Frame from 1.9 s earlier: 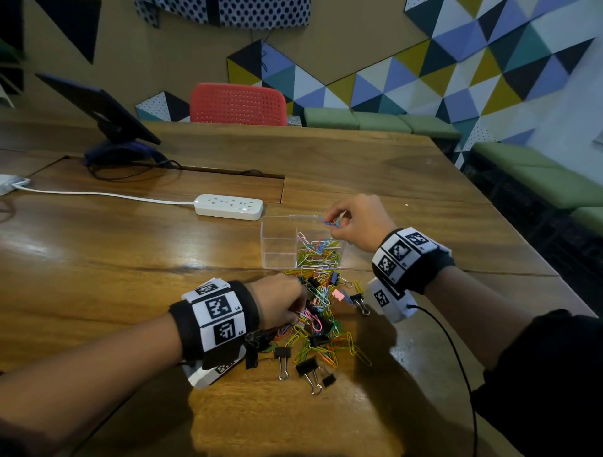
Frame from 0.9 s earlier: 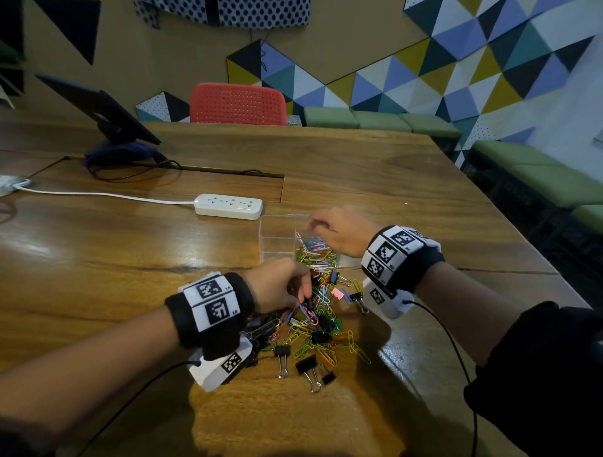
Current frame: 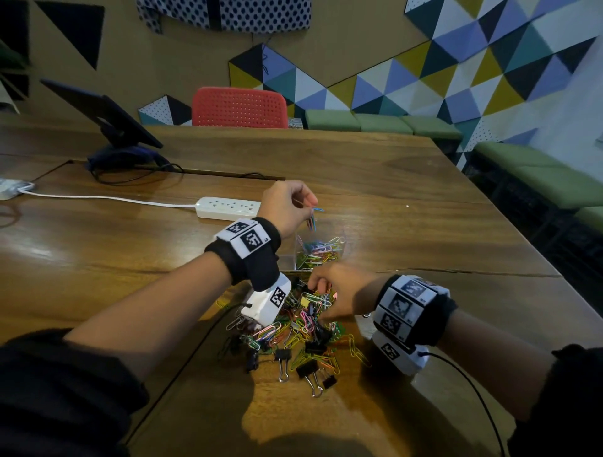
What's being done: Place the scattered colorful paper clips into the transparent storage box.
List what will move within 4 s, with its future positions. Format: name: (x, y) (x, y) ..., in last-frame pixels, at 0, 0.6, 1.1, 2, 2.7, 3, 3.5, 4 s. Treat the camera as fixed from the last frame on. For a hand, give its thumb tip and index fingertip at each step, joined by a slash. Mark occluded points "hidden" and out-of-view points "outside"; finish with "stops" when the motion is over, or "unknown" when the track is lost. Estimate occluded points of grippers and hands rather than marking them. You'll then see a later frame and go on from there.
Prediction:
white paper clip: hidden hidden (331, 300) (346, 262) (323, 229) hidden hidden hidden
bunch of yellow and white paper clips: hidden hidden hidden hidden hidden (312, 294) (306, 257) (315, 220)
left hand: (313, 211)/(317, 205) (325, 231)/(332, 227) (322, 235)/(330, 228) (316, 315)/(321, 297) (316, 310)/(316, 297) (318, 305)/(314, 292) (317, 254)/(314, 248) (327, 221)/(327, 218)
right hand: (315, 319)/(309, 288) (322, 317)/(318, 283) (321, 308)/(323, 300) (337, 269)/(337, 263) (318, 234)/(322, 224) (317, 234)/(322, 238) (347, 235)/(342, 235) (358, 357)/(339, 316)

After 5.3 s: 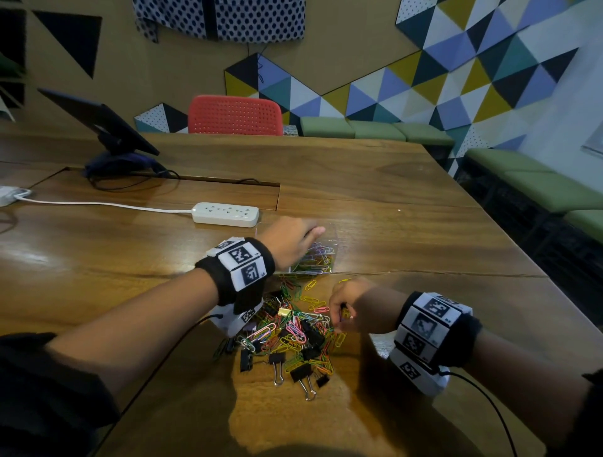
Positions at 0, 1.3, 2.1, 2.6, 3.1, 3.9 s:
yellow paper clip: (345, 311) (316, 237) hidden hidden hidden hidden
bunch of white and pink paper clips: hidden hidden hidden (319, 305) (317, 285) (314, 270)
left hand: (325, 227)/(314, 245) (329, 331)/(321, 289) (324, 319)/(330, 307) (319, 318)/(322, 297) (319, 293)/(321, 283) (315, 270)/(320, 261)
right hand: (330, 327)/(329, 324) (313, 236)/(315, 235) (360, 275)/(350, 272) (331, 313)/(326, 303) (323, 330)/(317, 297) (328, 338)/(317, 317)

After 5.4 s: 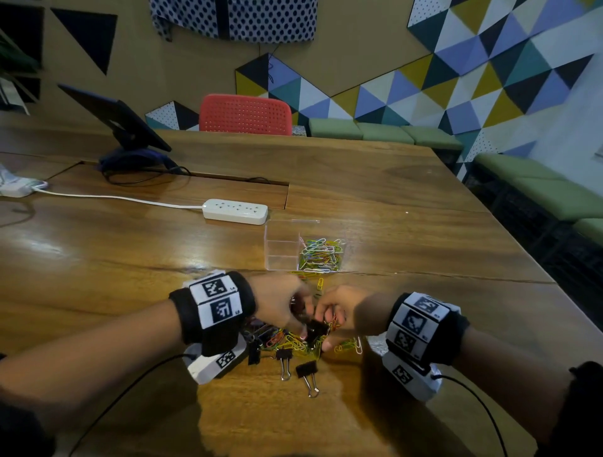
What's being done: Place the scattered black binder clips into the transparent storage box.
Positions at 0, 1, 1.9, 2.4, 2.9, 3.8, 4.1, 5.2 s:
orange paper clip: hidden hidden (345, 285) (325, 220) hidden hidden hidden hidden
bunch of colorful paper clips: hidden hidden (297, 291) (305, 278) (310, 238) (318, 223) hidden hidden
left hand: (310, 332)/(312, 314) (311, 317)/(312, 301) (304, 298)/(309, 290) (306, 281)/(312, 275) (311, 237)/(315, 233) (321, 216)/(323, 213) (326, 232)/(331, 231) (333, 251)/(333, 247)
right hand: (319, 345)/(313, 319) (331, 330)/(328, 317) (340, 292)/(328, 277) (321, 223)/(315, 214) (327, 226)/(316, 222) (345, 225)/(333, 228) (361, 239)/(352, 244) (335, 333)/(329, 322)

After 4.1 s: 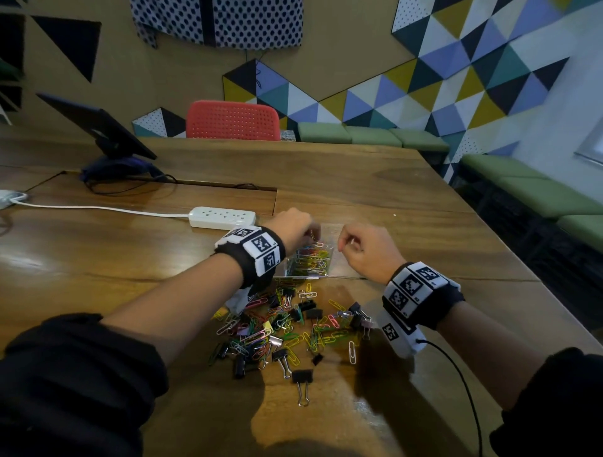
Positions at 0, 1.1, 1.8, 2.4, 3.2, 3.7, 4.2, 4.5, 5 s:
small black binder clip: hidden hidden hidden hidden (301, 291) (305, 270) (302, 264) (302, 260) (301, 258)
left hand: (313, 238)/(319, 236) (320, 256)/(320, 252) (319, 351)/(321, 321) (307, 315)/(313, 299) (301, 298)/(306, 285) (305, 280)/(311, 268) (299, 277)/(304, 266) (300, 271)/(303, 258) (300, 268)/(300, 259)
right hand: (348, 244)/(339, 250) (324, 340)/(318, 329) (335, 321)/(333, 317) (326, 328)/(316, 314) (310, 326)/(311, 298) (315, 294)/(315, 297) (318, 284)/(313, 288) (322, 284)/(316, 272) (326, 271)/(325, 253)

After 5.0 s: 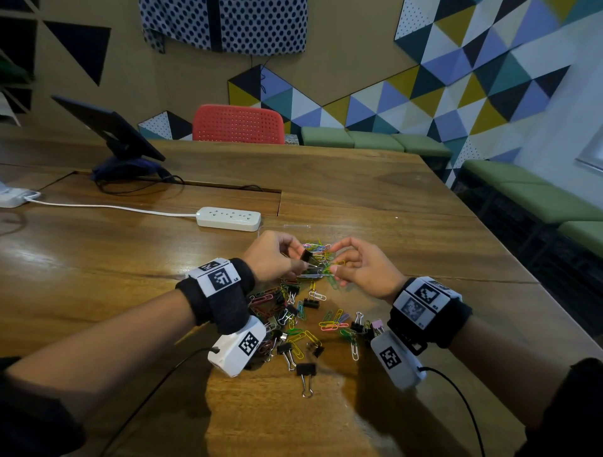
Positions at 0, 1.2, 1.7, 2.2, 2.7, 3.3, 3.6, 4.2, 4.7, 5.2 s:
small black binder clip: (306, 255) (277, 296) hidden hidden hidden hidden hidden hidden hidden hidden
bunch of pink and green paper clips: hidden hidden hidden hidden hidden (343, 327) (339, 310) (323, 228) hidden hidden
bunch of yellow-green paper clips: hidden hidden hidden hidden hidden hidden (312, 334) (302, 226) (306, 219) hidden
left hand: (305, 266)/(305, 256) (273, 294)/(276, 282) (313, 347)/(314, 318) (312, 348)/(319, 337) (313, 342)/(318, 338) (309, 339)/(318, 334) (313, 343)/(316, 331) (307, 233)/(302, 225) (314, 220)/(308, 215) (323, 233)/(323, 230)
right hand: (329, 268)/(329, 251) (323, 239)/(313, 234) (344, 341)/(320, 308) (335, 329)/(327, 325) (338, 330)/(331, 321) (337, 330)/(329, 323) (335, 314)/(329, 307) (321, 233)/(319, 226) (313, 239)/(314, 231) (324, 256)/(324, 223)

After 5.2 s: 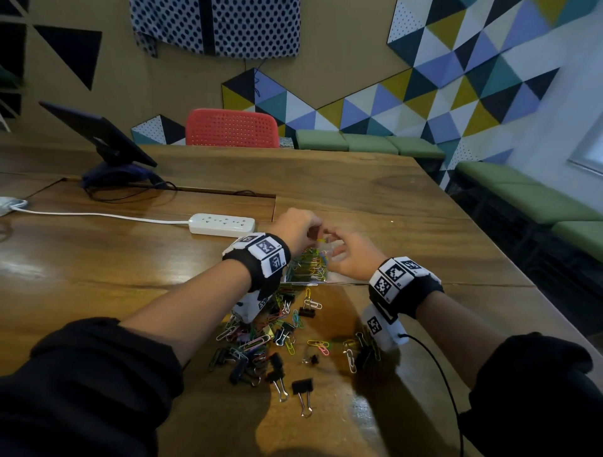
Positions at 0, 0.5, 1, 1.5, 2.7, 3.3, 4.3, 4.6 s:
bunch of yellow paper clips: hidden hidden hidden hidden hidden hidden (267, 334) (272, 306)
left hand: (318, 240)/(318, 237) (322, 243)/(325, 241) (286, 244)/(293, 242) (257, 339)/(263, 320) (273, 340)/(273, 322) (266, 351)/(269, 331) (264, 337)/(271, 326) (274, 301)/(274, 295)
right hand: (319, 264)/(319, 229) (323, 262)/(319, 231) (334, 288)/(328, 283) (276, 339)/(263, 326) (282, 319)/(274, 310) (275, 336)/(278, 323) (290, 332)/(285, 328) (296, 305)/(291, 303)

